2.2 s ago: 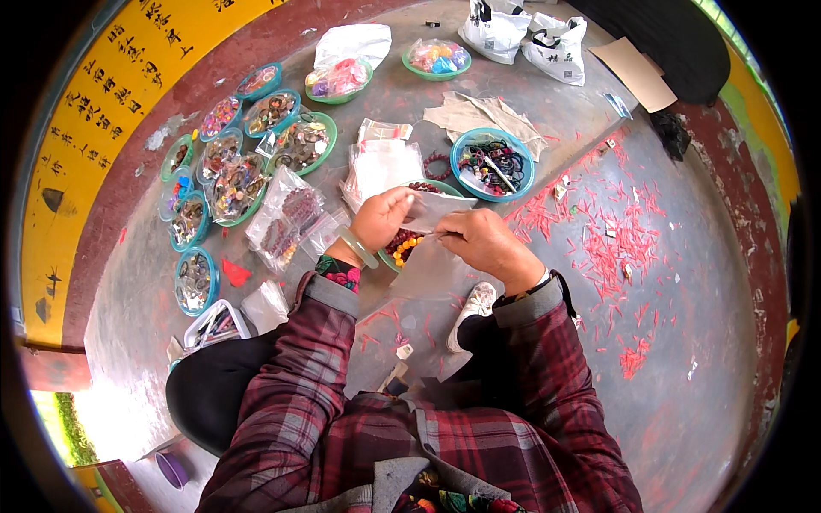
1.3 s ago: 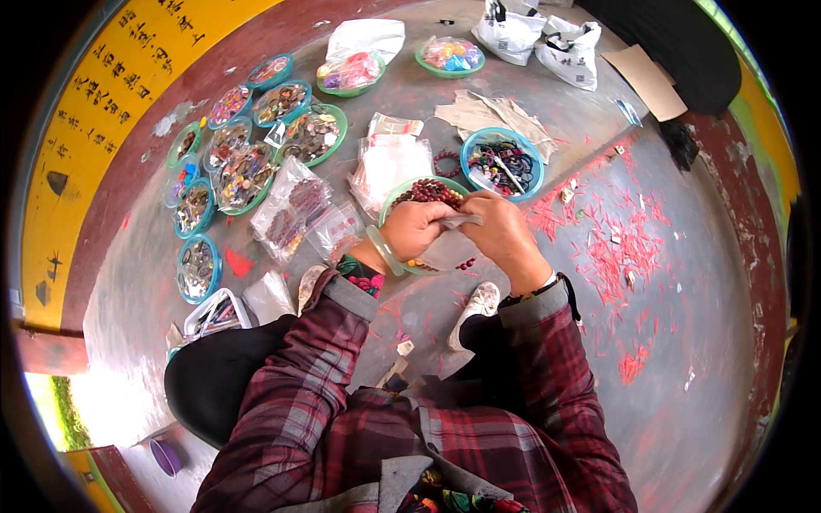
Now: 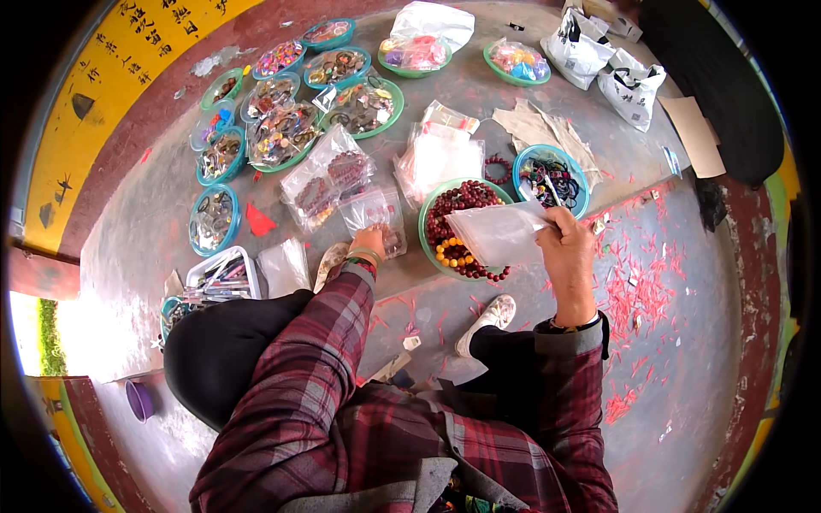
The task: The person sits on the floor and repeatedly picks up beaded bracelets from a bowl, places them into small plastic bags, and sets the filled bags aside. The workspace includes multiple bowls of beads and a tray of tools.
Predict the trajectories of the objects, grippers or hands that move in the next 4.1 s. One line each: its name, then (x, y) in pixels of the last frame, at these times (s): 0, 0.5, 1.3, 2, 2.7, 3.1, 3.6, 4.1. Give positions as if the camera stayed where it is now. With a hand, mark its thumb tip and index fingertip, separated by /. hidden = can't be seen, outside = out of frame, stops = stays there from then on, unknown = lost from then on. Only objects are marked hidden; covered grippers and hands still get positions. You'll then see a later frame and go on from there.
stack of empty clear plastic bags: (495, 232) (509, 229) (585, 194) (583, 196) (455, 235) (472, 233) (477, 230) (448, 253)
small clear zip bag: (376, 221) (377, 216) (522, 208) (564, 243) hidden hidden (485, 199) hidden
orange-brown bead bracelet: (384, 236) (374, 220) (475, 200) (489, 234) stops
left hand: (383, 241)/(384, 233) (366, 204)/(368, 207) (473, 188)/(468, 190) (497, 187)/(494, 188) (472, 208)/(468, 207) (446, 211)/(453, 207) (431, 165)/(439, 179) (463, 234)/(469, 226)
right hand: (547, 230)/(546, 217) (558, 227)/(556, 214) (627, 212)/(623, 206) (625, 214)/(623, 206) (492, 224)/(491, 217) (512, 225)/(508, 217) (516, 228)/(512, 216) (482, 225)/(481, 216)

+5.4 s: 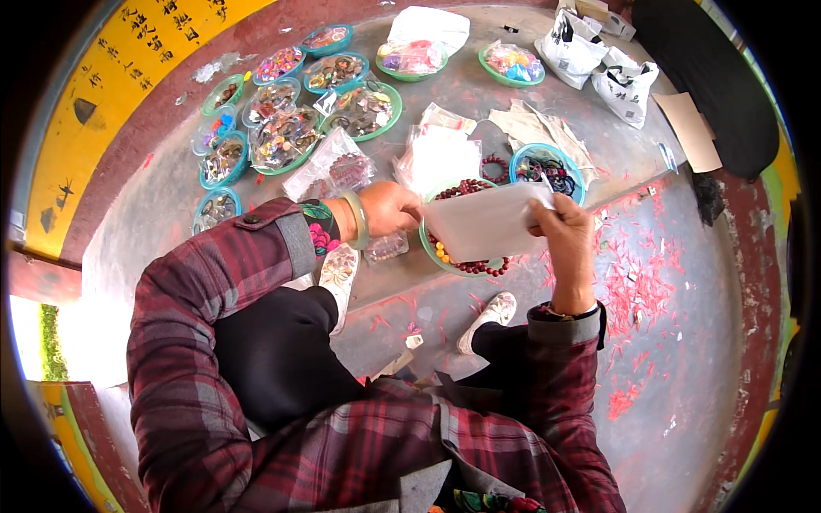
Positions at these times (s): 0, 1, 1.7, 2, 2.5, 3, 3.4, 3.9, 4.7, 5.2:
stack of empty clear plastic bags: (485, 222) (540, 201) (525, 202) (528, 203) (532, 200) (530, 200) (533, 200) (538, 198) (529, 199) (532, 204)
small clear zip bag with red print: (386, 245) (386, 245) (383, 214) (393, 207) (475, 176) (524, 196) (547, 213) (538, 206) (533, 195) (529, 201)
dark red bead bracelet: (386, 246) hidden hidden hidden (425, 185) hidden hidden hidden hidden hidden
left hand: (413, 227)/(419, 221) (387, 249)/(387, 241) (384, 244)/(381, 231) (380, 223)/(376, 214) (424, 177)/(416, 167) (460, 189)/(455, 186) (477, 182)/(474, 177) (463, 167)/(460, 163) (465, 164)/(460, 162) (461, 157)/(458, 154)
right hand: (534, 206)/(532, 205) (586, 204)/(581, 194) (571, 211)/(568, 195) (574, 210)/(570, 193) (573, 206)/(570, 193) (571, 204)/(568, 193) (575, 204)/(573, 192) (578, 205)/(576, 190) (573, 204)/(570, 190) (572, 212)/(568, 193)

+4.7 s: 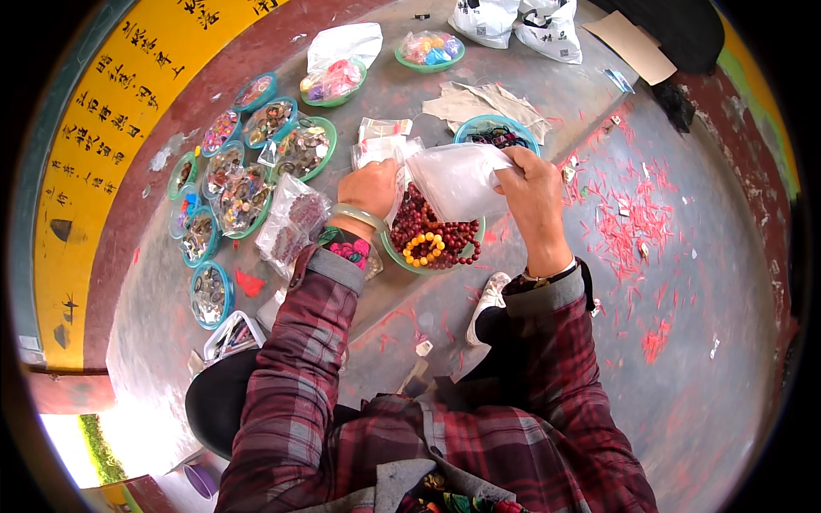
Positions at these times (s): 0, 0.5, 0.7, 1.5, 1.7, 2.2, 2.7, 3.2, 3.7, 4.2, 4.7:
stack of empty clear plastic bags: (459, 181) (463, 185) (446, 218) (434, 221) (437, 233) (441, 229) (443, 228) (454, 191) (459, 173) (478, 163) (484, 159)
small clear plastic bag: (369, 260) (369, 260) (369, 260) (369, 260) (369, 260) (369, 260) (369, 260) (369, 260) (352, 254) (341, 228) (427, 204)
cream bead bracelet: (365, 269) (365, 269) (365, 269) (365, 269) (365, 269) (365, 269) (365, 269) (365, 269) (363, 271) (384, 252) (427, 215)
left hand: (395, 169)/(393, 169) (388, 164)/(387, 162) (381, 162)/(379, 158) (421, 199)/(427, 191) (428, 205)/(437, 192) (427, 204)/(439, 192) (430, 206)/(441, 197) (361, 223)/(360, 223) (370, 279)/(367, 270) (338, 227)/(330, 223) (411, 196)/(413, 195)
right hand: (505, 168)/(499, 156) (507, 177)/(498, 159) (486, 203)/(472, 192) (464, 199)/(456, 195) (460, 207)/(453, 202) (463, 202)/(459, 186) (463, 202)/(449, 180) (496, 172)/(493, 166) (505, 161)/(502, 155) (525, 151)/(519, 147) (534, 148)/(526, 144)

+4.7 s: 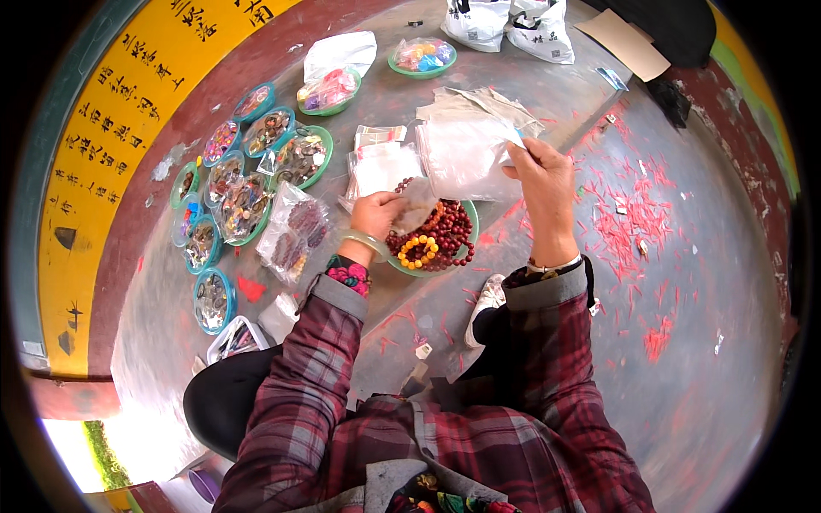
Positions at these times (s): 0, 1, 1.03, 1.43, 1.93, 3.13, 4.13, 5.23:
stack of empty clear plastic bags: (468, 159) (471, 160) (471, 160) (442, 215) (423, 239) (428, 233) (425, 210) (239, 246)
small clear plastic bag: (413, 205) (440, 216) (440, 216) (404, 200) hidden hidden hidden hidden
cream bead bracelet: (413, 215) (459, 222) (459, 222) hidden hidden hidden hidden (456, 223)
left hand: (403, 200)/(405, 199) (423, 190)/(418, 189) (422, 189)/(418, 188) (392, 177)/(392, 180) (420, 204)/(424, 199) (419, 201)/(425, 187) (387, 183)/(394, 179) (215, 250)/(218, 247)
right hand: (516, 146)/(509, 142) (512, 147)/(507, 143) (512, 147)/(506, 143) (474, 204)/(469, 194) (442, 211)/(433, 208) (451, 199)/(442, 192) (467, 194)/(469, 189) (445, 202)/(447, 207)

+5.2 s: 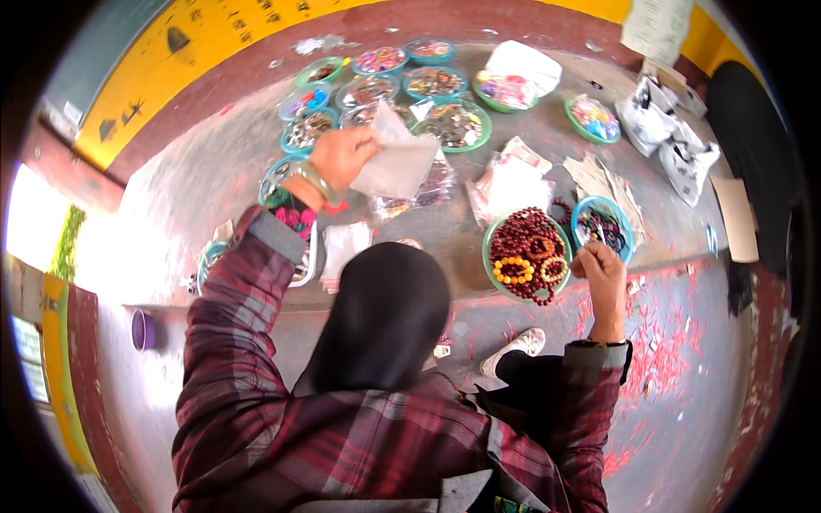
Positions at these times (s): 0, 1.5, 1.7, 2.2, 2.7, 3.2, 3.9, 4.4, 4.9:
stack of empty clear plastic bags: (395, 160) (358, 252) (351, 247) (353, 253) hidden hidden hidden hidden hidden
small clear plastic bag: hidden hidden hidden (399, 189) (397, 185) (389, 189) (488, 203) (540, 237) (544, 238)
dark maroon bead bracelet: hidden (397, 190) (397, 190) (397, 190) (400, 189) (394, 195) (492, 199) (550, 231) (547, 236)
left hand: (376, 147)/(376, 146) (355, 239)/(351, 223) (372, 260)/(364, 240) (371, 270)/(365, 252) (395, 208)/(388, 195) (384, 195)/(383, 189) (501, 178)/(496, 186) (547, 227)/(546, 226) (535, 222)/(539, 220)
right hand: (583, 251)/(579, 256) (552, 287)/(552, 293) (550, 289)/(551, 294) (544, 292)/(545, 296) (536, 288)/(540, 290) (539, 297)/(544, 298) (562, 282)/(565, 285) (558, 238)/(571, 217) (572, 229)/(570, 226)

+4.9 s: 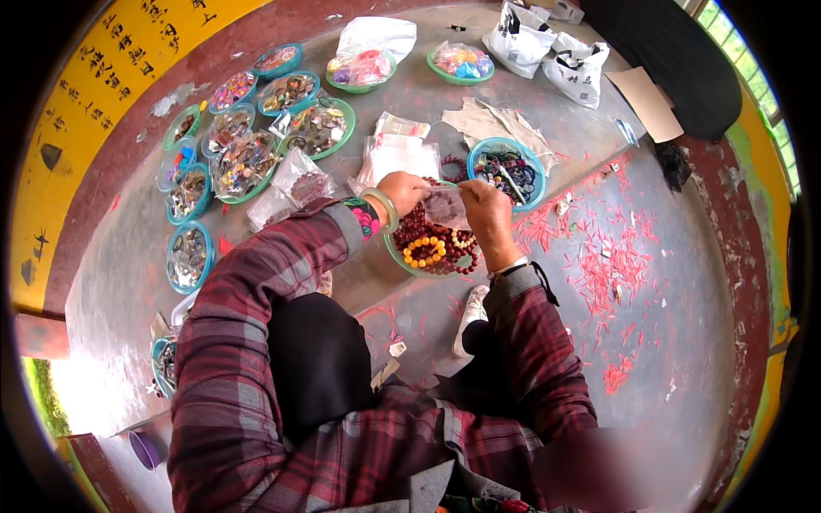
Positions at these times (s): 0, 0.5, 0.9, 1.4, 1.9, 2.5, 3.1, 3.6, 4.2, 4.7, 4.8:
small clear plastic bag: (443, 206) (446, 181) (451, 204) (425, 246) (417, 268) (399, 298) (392, 298) hidden hidden hidden hidden
clear bag with dark bead bracelet: hidden hidden hidden (307, 189) (307, 189) (307, 189) (306, 191) (313, 168) (422, 193) (432, 191) (436, 190)
left hand: (426, 196)/(429, 192) (429, 167)/(429, 166) (440, 198)/(442, 193) (427, 235)/(424, 230) (310, 158)/(310, 167) (298, 195)/(298, 193) (314, 208)/(310, 196) (313, 169)/(309, 166) (413, 198)/(407, 193) (427, 199)/(419, 201) (430, 199)/(424, 199)
right hand: (466, 190)/(463, 187) (472, 177)/(470, 173) (460, 207)/(458, 178) (433, 237)/(428, 222) (429, 251)/(433, 263) (407, 288)/(416, 291) (400, 294)/(410, 294) (398, 292)/(409, 292) (398, 293)/(404, 294) stops

